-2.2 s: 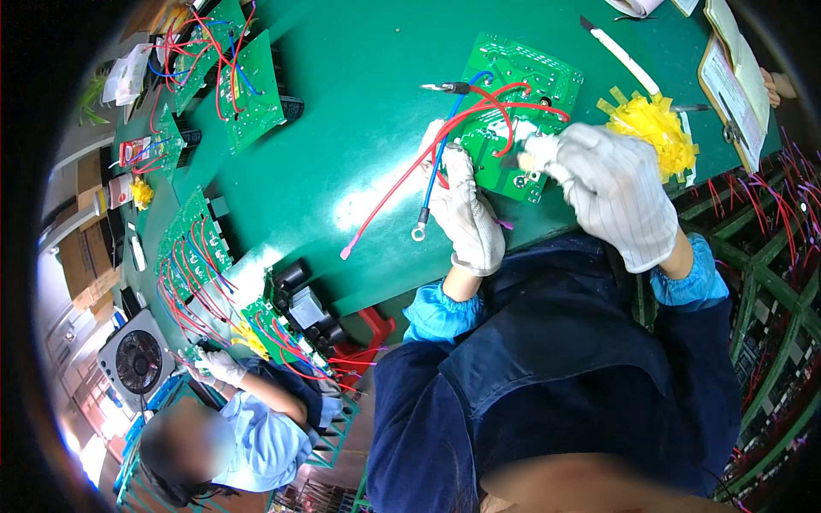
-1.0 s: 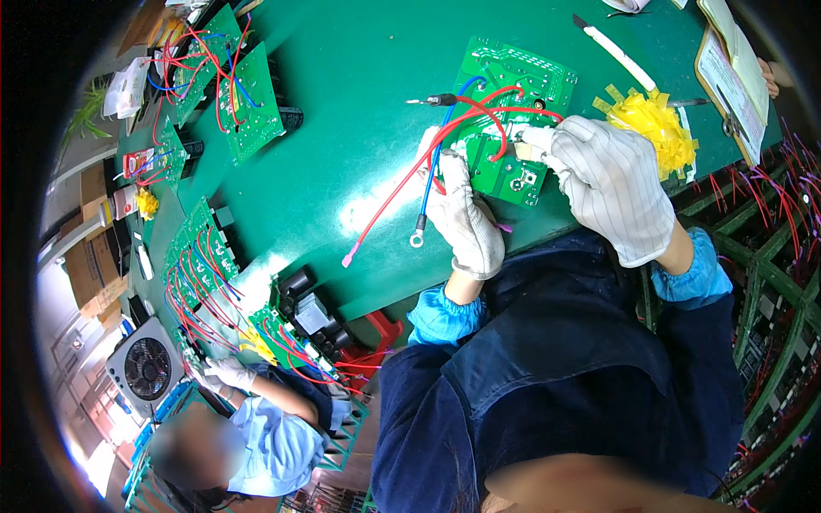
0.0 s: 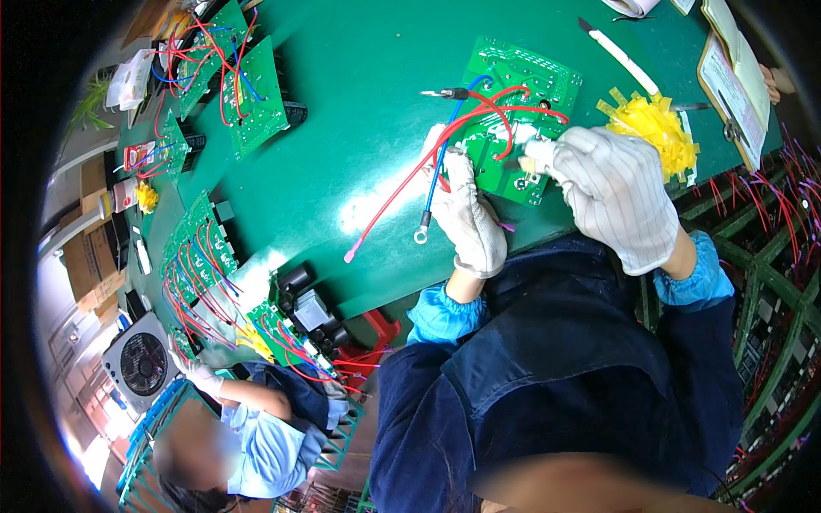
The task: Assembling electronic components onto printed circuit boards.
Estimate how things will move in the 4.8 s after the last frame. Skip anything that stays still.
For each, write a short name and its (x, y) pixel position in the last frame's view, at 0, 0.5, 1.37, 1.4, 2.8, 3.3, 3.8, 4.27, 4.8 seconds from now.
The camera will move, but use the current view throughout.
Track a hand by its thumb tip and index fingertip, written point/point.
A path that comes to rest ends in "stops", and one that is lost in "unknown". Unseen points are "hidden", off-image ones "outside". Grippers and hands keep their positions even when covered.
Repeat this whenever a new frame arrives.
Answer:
green circuit board with capacitors and wires: (513, 122) (514, 121) (509, 123) (511, 123) (471, 160) (468, 162) (469, 168) (466, 166) (469, 158)
small blade with tape-wrapped handle: (534, 165) (537, 149) (582, 149) (584, 150) (608, 125) (587, 136) (588, 154) (587, 154) (597, 138)
left hand: (459, 159)/(440, 136) (456, 158)/(437, 132) (468, 170)/(447, 143) (474, 174)/(450, 146) (411, 239)/(413, 196) (455, 221)/(425, 176) (431, 214)/(403, 175) (426, 211)/(399, 171) (435, 197)/(399, 162)
right hand: (563, 174)/(544, 152) (569, 161)/(550, 146) (580, 170)/(582, 131) (585, 172)/(587, 134) (584, 126)/(556, 117) (557, 136)/(544, 137) (551, 160)/(537, 156) (552, 156)/(538, 153) (559, 147)/(553, 133)

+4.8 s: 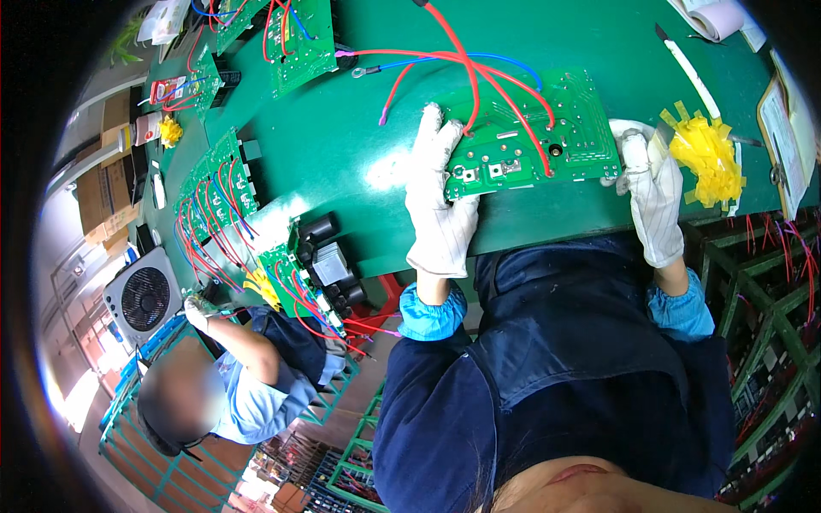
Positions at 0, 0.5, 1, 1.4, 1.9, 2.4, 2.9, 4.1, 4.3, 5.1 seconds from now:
green circuit board with capacitors and wires: (527, 136) (527, 126) (527, 126) (528, 147) (525, 149) (525, 149) (523, 152) (516, 161) (515, 162) (513, 155)
small blade with tape-wrapped handle: (658, 147) (629, 144) (625, 137) (641, 113) (630, 125) (629, 130) (633, 139) (638, 145) stops
left hand: (483, 168)/(454, 124) (482, 159)/(450, 113) (490, 164)/(450, 112) (478, 183)/(448, 129) (464, 188)/(427, 138) (481, 186)/(430, 136) (472, 191)/(422, 139) (476, 193)/(407, 145) (484, 196)/(416, 149) (466, 186)/(433, 149)
right hand: (620, 146)/(614, 130) (619, 138)/(592, 88) (606, 132)/(598, 87) (617, 114)/(607, 91) (607, 122)/(592, 87) (593, 140)/(595, 105) (602, 136)/(599, 94) (609, 135)/(596, 95) (602, 141)/(593, 106) (605, 141)/(594, 106)

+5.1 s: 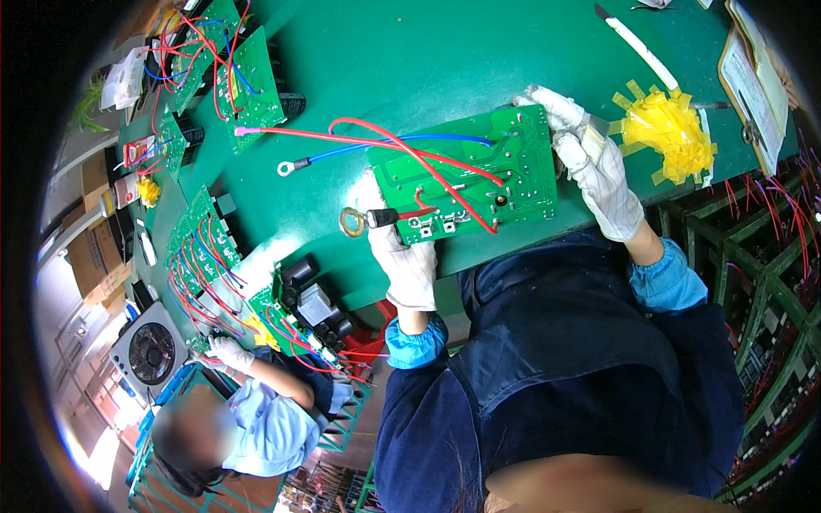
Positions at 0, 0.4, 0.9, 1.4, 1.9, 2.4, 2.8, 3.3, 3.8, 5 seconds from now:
green circuit board with capacitors and wires: (466, 173) (464, 173) (465, 174) (464, 174) (468, 168) (468, 167) (490, 167) (510, 147) (492, 131) (501, 156)
small blade with tape-wrapped handle: (593, 142) (593, 143) (593, 141) (591, 139) (581, 162) (571, 185) (626, 132) (614, 107) (591, 182) (611, 177)
left hand: (427, 210)/(390, 180) (419, 211)/(380, 182) (424, 211)/(389, 183) (425, 205)/(383, 172) (433, 207)/(372, 170) (436, 202)/(376, 163) (439, 210)/(399, 172) (474, 191)/(429, 156) (498, 162)/(418, 105) (550, 206)/(563, 157)
right hand: (556, 140)/(540, 106) (560, 139)/(539, 102) (564, 144)/(545, 101) (559, 141)/(543, 101) (554, 127)/(536, 89) (560, 169)/(535, 137) (577, 132)/(571, 122) (586, 118)/(593, 127) (566, 197)/(558, 210) (618, 190)/(617, 171)

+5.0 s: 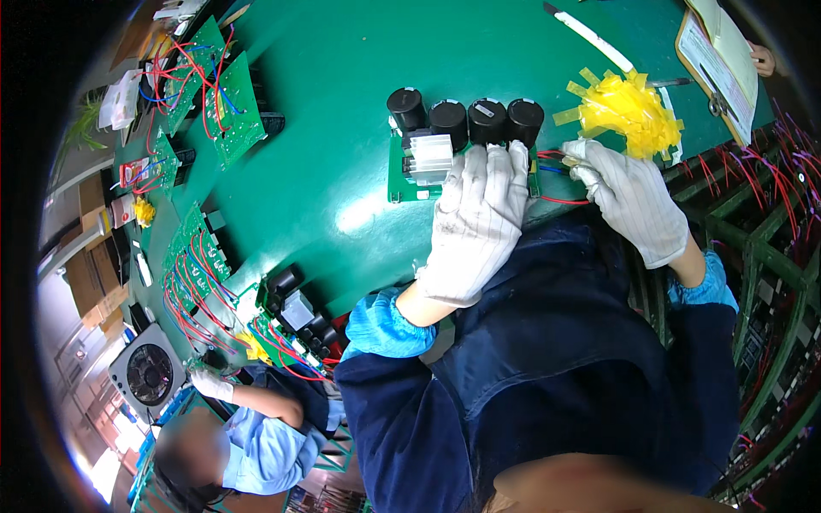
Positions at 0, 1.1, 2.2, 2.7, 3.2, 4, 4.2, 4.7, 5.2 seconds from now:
small blade with tape-wrapped handle: (575, 163) (552, 198) (579, 149) (544, 157) (534, 162) (548, 177) (522, 203) (530, 177) (575, 102)
left hand: (516, 198)/(520, 146) (508, 208)/(516, 178) (447, 171)/(433, 118) (450, 177)/(433, 125) (449, 174)/(432, 126) (411, 158)/(422, 114) (409, 160)/(395, 116) (396, 166)/(383, 130) (337, 165)/(363, 132)
right hand: (583, 175)/(580, 157) (566, 196)/(548, 173) (572, 157)/(581, 128) (554, 160)/(560, 148) (549, 160)/(552, 150) (578, 193)/(575, 178) (553, 213)/(542, 195) (542, 198)/(540, 164) (566, 122)/(561, 107)

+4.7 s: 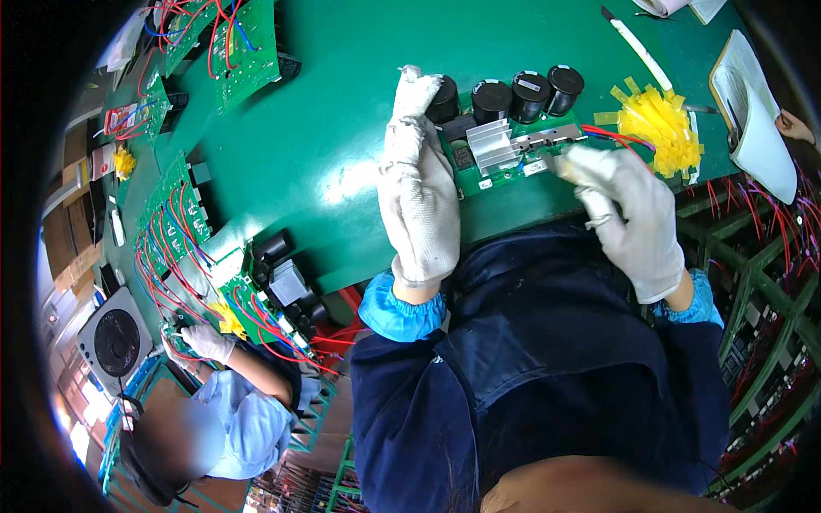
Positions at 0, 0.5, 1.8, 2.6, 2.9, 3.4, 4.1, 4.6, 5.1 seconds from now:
small blade with tape-wrapped handle: (572, 171) (620, 107) (554, 218) (596, 236) (656, 185) hidden hidden hidden hidden
left hand: (438, 131)/(431, 89) (365, 120)/(393, 91) (414, 108)/(414, 85) (448, 114)/(428, 82) (433, 130)/(419, 86) (452, 135)/(424, 88) (438, 137)/(410, 86) (388, 117)/(422, 74) (375, 112)/(425, 76)
right hand: (580, 194)/(585, 160) (611, 125)/(602, 109) (565, 209)/(545, 166) (571, 202)/(567, 177) (627, 166)/(615, 154) (585, 177)/(589, 148) (591, 173)/(584, 147) (594, 171)/(608, 140) (594, 159)/(594, 149)

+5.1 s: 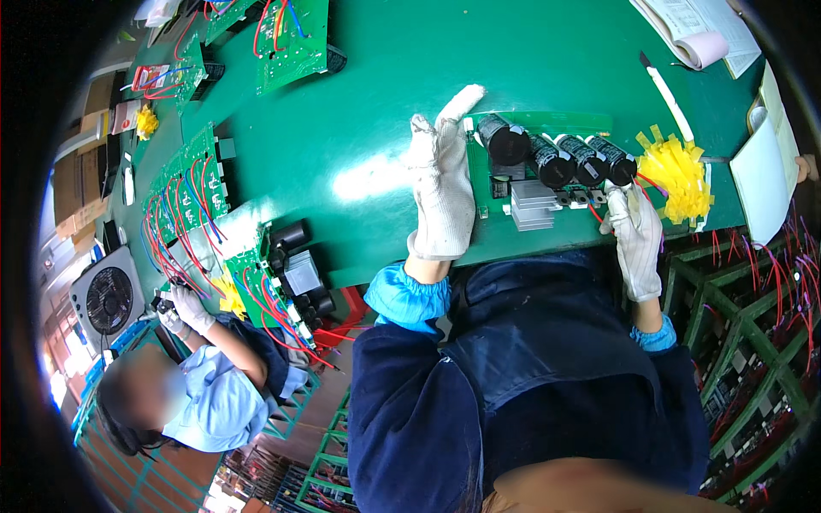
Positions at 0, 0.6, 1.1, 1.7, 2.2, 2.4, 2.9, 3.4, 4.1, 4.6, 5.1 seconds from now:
small blade with tape-wrapped handle: hidden hidden (618, 197) (617, 185) (642, 198) (652, 198) (647, 201) (644, 201) (639, 197) (641, 193) (592, 201)
left hand: (416, 124)/(465, 96) (423, 116)/(488, 98) (436, 113)/(483, 96) (447, 118)/(464, 88) (460, 124)/(484, 109) (453, 130)/(478, 111) (452, 127)/(478, 112) (450, 135)/(474, 114) (447, 120)/(472, 106) (448, 121)/(475, 107) (451, 125)/(477, 111)
right hand: (609, 197)/(610, 186) (612, 190)/(607, 178) (607, 186)/(608, 163) (603, 180)/(609, 151) (624, 185)/(609, 180) (627, 189)/(616, 193) (620, 195)/(615, 190) (622, 195)/(609, 185) (623, 191)/(603, 172) (618, 190)/(608, 168) (611, 223)/(615, 195)

